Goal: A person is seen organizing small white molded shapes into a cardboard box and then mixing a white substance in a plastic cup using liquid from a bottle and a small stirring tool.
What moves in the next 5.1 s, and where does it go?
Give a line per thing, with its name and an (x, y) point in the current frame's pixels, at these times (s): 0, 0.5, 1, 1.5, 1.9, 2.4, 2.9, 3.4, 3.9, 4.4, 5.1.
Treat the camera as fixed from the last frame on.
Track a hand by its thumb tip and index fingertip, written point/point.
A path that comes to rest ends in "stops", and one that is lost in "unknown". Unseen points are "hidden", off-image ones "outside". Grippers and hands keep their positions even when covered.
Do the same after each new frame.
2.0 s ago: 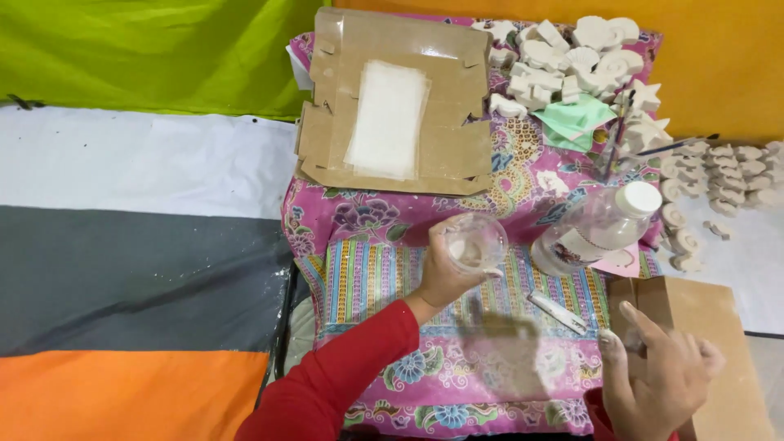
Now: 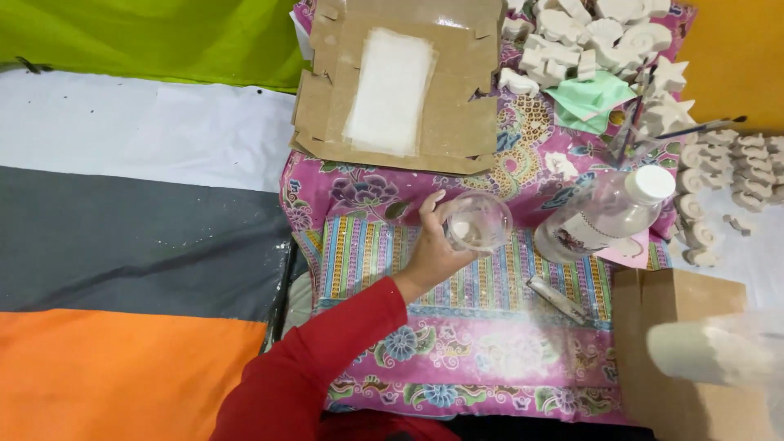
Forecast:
clear plastic mixing cup: (475, 223) (443, 224) (442, 224) (454, 225) (455, 228) (455, 231) (454, 236) (449, 232) (447, 230) (448, 230) (442, 226)
clear plastic cup of white powder: hidden (523, 229) (508, 223) stops
small clear plastic spoon: hidden (530, 249) (515, 232) (516, 228) (532, 232) (546, 237) (487, 244) (520, 243) (512, 236) (544, 232) (516, 240)
left hand: (489, 254)/(440, 192) (463, 241)/(421, 197) (470, 255)/(429, 212) (481, 260)/(443, 219) (479, 261)/(442, 220) (478, 263)/(439, 219) (474, 267)/(440, 219) (467, 263)/(435, 216) (469, 265)/(432, 225) (468, 262)/(432, 211) (467, 260)/(427, 217)

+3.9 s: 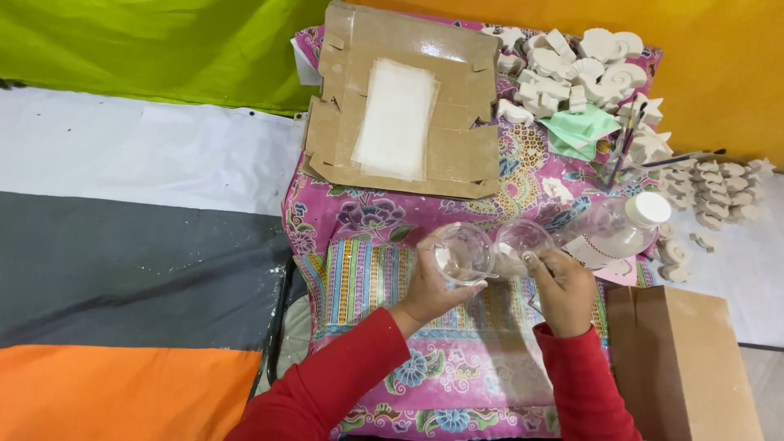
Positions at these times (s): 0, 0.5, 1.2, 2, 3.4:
clear plastic mixing cup: (462, 254) (465, 254) (458, 250) (454, 249) (520, 246)
clear plastic cup of white powder: (519, 249) (519, 249) (519, 249) (524, 255) (686, 307)
small clear plastic spoon: (524, 260) (559, 255) (531, 263) (527, 273) hidden
left hand: (484, 287)/(447, 249) (484, 284)/(449, 236) (484, 283)/(444, 241) (483, 278)/(436, 236) (550, 276)/(516, 237)
right hand: (531, 258)/(531, 268) (614, 273)/(604, 274) (532, 267)/(560, 244) (523, 283)/(535, 279) (711, 333)/(716, 328)

